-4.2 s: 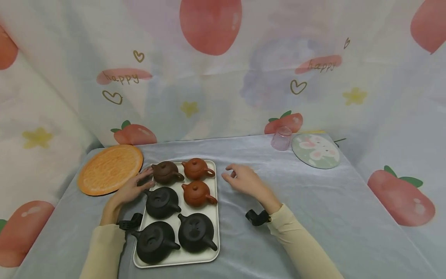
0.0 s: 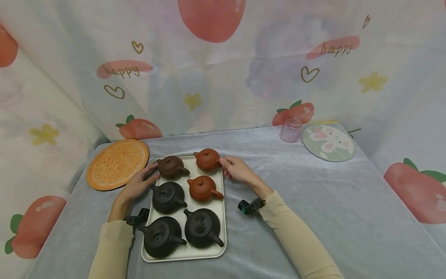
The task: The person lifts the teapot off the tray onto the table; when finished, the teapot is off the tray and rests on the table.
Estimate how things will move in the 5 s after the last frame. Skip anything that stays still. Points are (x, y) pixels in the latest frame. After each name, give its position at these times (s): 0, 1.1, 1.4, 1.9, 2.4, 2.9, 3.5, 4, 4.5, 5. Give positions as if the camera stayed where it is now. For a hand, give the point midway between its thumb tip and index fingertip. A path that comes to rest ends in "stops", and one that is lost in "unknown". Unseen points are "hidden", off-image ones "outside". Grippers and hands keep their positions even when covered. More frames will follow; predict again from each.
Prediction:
reddish-brown clay teapot: (208, 160) (242, 149) (255, 152) (270, 153) (280, 154) stops
right hand: (222, 166) (257, 155) (270, 159) (285, 161) (295, 162) (300, 162) (300, 162) (299, 162) (310, 155) (284, 156)

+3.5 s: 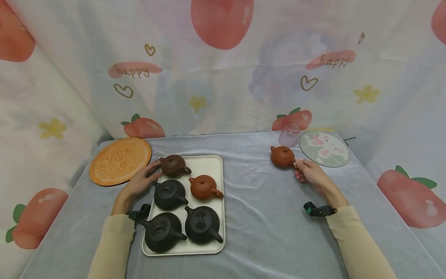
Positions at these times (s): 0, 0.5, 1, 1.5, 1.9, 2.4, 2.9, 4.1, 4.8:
right hand: (298, 165) (297, 165) (307, 158) (283, 158) (258, 169) (235, 182) (225, 191) (216, 198) (218, 199)

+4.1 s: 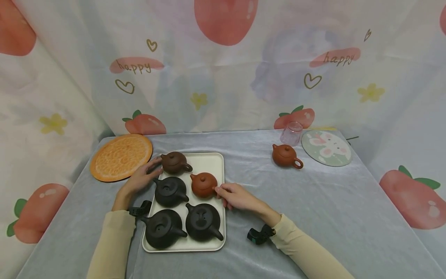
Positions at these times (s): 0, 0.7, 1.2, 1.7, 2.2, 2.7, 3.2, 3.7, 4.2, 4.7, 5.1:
round orange clay teapot: (204, 185) (205, 186) (204, 187) (209, 181) (218, 172) (227, 166) (236, 161) (243, 159) (246, 158) stops
right hand: (216, 196) (219, 197) (219, 197) (223, 192) (233, 184) (242, 177) (250, 172) (255, 170) (258, 169) stops

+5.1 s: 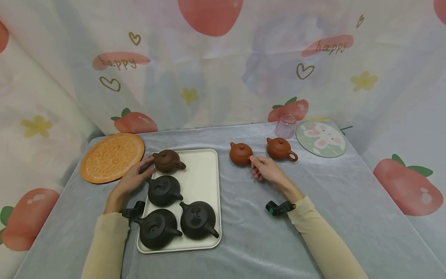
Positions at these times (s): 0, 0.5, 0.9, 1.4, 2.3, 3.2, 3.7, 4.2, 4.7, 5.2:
right hand: (253, 164) (252, 163) (251, 163) (249, 163) (255, 160) (234, 197) (221, 221) (216, 235) (209, 238) (215, 233)

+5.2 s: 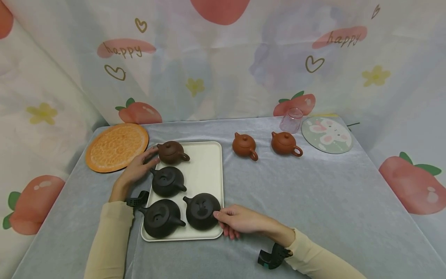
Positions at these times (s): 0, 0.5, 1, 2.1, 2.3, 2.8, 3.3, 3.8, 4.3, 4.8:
black clay teapot: (203, 212) (204, 211) (204, 211) (213, 196) (216, 190) (230, 180) (238, 176) (244, 174) stops
right hand: (219, 226) (221, 224) (222, 224) (230, 210) (234, 204) (247, 194) (255, 187) (260, 185) stops

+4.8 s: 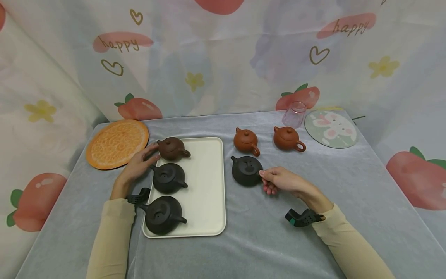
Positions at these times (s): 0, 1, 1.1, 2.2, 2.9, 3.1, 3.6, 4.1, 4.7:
right hand: (264, 181) (263, 181) (263, 181) (260, 168) (213, 171) (202, 167) (189, 158) (189, 154) (184, 153)

